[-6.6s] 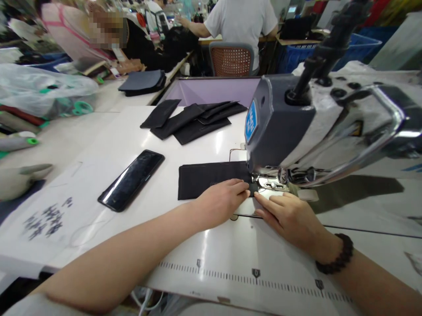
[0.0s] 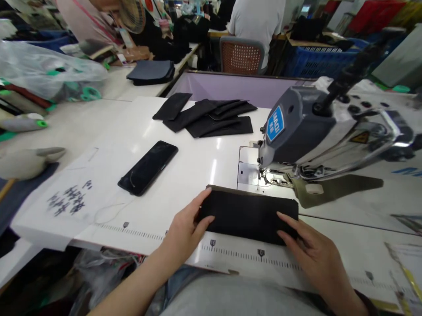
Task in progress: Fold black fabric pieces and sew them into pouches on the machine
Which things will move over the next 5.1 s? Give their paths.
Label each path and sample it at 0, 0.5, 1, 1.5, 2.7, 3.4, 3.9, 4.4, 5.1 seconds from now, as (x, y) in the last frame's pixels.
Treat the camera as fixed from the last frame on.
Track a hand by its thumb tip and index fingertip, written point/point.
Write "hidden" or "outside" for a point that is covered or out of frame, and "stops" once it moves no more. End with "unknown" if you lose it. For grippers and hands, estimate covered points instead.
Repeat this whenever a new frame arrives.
black and olive fabric piece with label: (249, 215) (255, 215) (255, 214) (256, 216) (250, 213) (251, 214) (251, 212) (250, 213) (244, 184)
left hand: (208, 216)/(210, 192) (215, 209)/(222, 199) (215, 206)/(222, 199) (214, 209)/(221, 198) (218, 205)/(220, 198) (220, 205)/(227, 198) (255, 220)/(245, 200) (246, 223)/(239, 191) (243, 187)/(242, 164)
right hand: (284, 231)/(278, 215) (286, 231)/(281, 217) (284, 230)/(281, 217) (285, 234)/(282, 217) (286, 222)/(281, 211) (287, 219)/(281, 212) (268, 224)/(262, 209) (261, 229)/(256, 206) (265, 220)/(260, 208)

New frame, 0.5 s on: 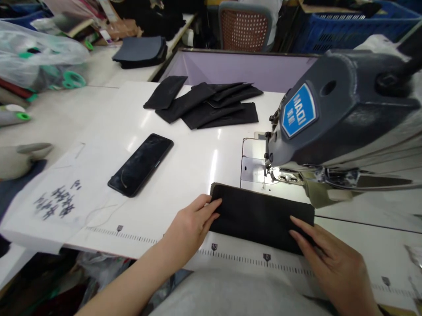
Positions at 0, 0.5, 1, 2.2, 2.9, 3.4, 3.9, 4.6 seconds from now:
black and olive fabric piece with label: (261, 218) (261, 217) (262, 218) (255, 215) (256, 216) (257, 214) (255, 214) (249, 182)
left hand: (216, 212)/(224, 201) (216, 209)/(224, 200) (215, 211)/(223, 198) (220, 207)/(222, 197) (221, 207)/(230, 198) (261, 223)/(249, 200) (251, 225)/(243, 190) (247, 185)/(245, 159)
right hand: (296, 236)/(290, 220) (295, 235)/(290, 219) (296, 240)/(290, 219) (296, 226)/(290, 212) (297, 221)/(289, 212) (276, 227)/(268, 210) (267, 231)/(262, 207) (273, 223)/(267, 209)

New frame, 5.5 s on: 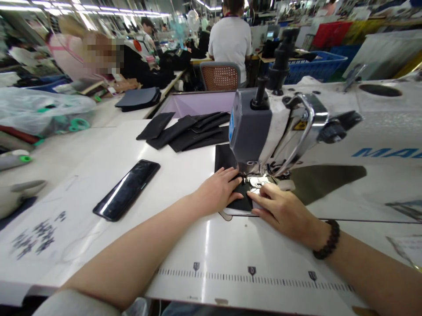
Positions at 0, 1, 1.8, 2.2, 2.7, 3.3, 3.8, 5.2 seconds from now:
black and olive fabric piece with label: (233, 177) (230, 175) (228, 162) (227, 160) (226, 159) (209, 204) (209, 192) (209, 170)
left hand: (244, 197)/(242, 180) (242, 205)/(242, 204) (241, 188)/(243, 185) (240, 187)/(241, 182) (241, 190)/(239, 183) (239, 223)/(240, 223) (236, 210)/(239, 211) (221, 183)/(232, 171)
right hand: (255, 208)/(248, 195) (255, 218)/(249, 209) (252, 202)/(248, 189) (252, 203)/(247, 190) (253, 202)/(249, 189) (256, 227)/(253, 220) (252, 217)/(248, 206) (251, 206)/(246, 193)

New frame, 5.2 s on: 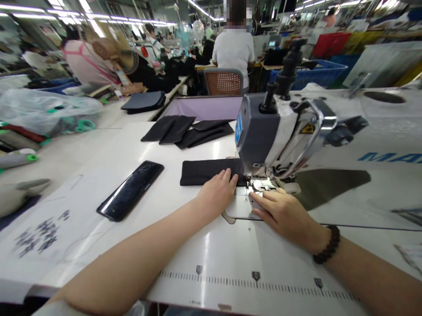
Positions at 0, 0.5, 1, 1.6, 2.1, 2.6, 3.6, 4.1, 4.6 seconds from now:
black and olive fabric piece with label: (212, 172) (227, 210) (240, 192) (236, 182) (235, 178) (234, 176) (232, 162) (231, 162) (213, 198)
left hand: (225, 185)/(235, 174) (194, 184)/(202, 162) (247, 212)/(247, 202) (244, 203)/(246, 195) (245, 201)/(246, 194) (246, 214)/(246, 215) (243, 191)/(244, 190) (243, 187)/(243, 189) (250, 225)/(248, 226)
right hand: (254, 209)/(250, 197) (258, 211)/(253, 201) (261, 218)/(254, 211) (257, 211)/(252, 203) (257, 207)/(251, 199) (256, 217)/(253, 213) (254, 206)/(249, 193) (254, 206)/(249, 194) (259, 216)/(256, 214)

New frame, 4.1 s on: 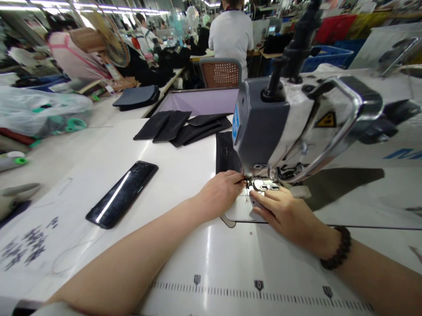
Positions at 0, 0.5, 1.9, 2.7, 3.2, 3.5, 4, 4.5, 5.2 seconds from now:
black and olive fabric piece with label: (229, 161) (209, 203) (211, 175) (207, 170) (208, 155) stops
black and olive fabric piece with label: (336, 184) (336, 184) (336, 184) (336, 182) (331, 183) (335, 184) (344, 189) outside (254, 239)
left hand: (243, 187)/(244, 188) (252, 229)/(250, 229) (242, 198)/(246, 194) (230, 185)/(237, 181) (219, 216)/(237, 202) (235, 247)/(254, 231) (249, 260)/(272, 240) (259, 302)/(266, 298) (202, 243)/(209, 246)
right hand: (256, 207)/(250, 194) (261, 220)/(259, 216) (260, 208)/(255, 201) (313, 200)/(316, 208) (336, 200)/(329, 204) (331, 201)/(327, 203) (372, 203)/(369, 207) outside (292, 246)/(288, 243)

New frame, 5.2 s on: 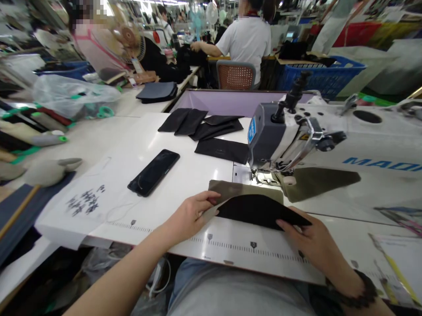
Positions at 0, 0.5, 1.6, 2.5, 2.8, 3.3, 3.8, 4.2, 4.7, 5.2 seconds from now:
black and olive fabric piece with label: (254, 207) (247, 201) (244, 202) (243, 196) (245, 199) (245, 202) (246, 199) (245, 181) (244, 172) (245, 171)
left hand: (217, 209)/(221, 213) (214, 204)/(220, 199) (215, 204)/(217, 194) (216, 199)/(216, 194) (216, 198)/(217, 194) (231, 204)/(237, 196) (236, 205)/(233, 180) (253, 194)/(249, 175) (252, 187)/(251, 174) (253, 185)/(249, 172)
right hand: (279, 219)/(277, 219) (276, 218)/(272, 207) (272, 218)/(273, 207) (274, 209)/(270, 205) (275, 210)/(269, 204) (266, 214)/(250, 206) (253, 228)/(247, 204) (257, 208)/(249, 201) (260, 199)/(254, 191) (259, 197)/(255, 189)

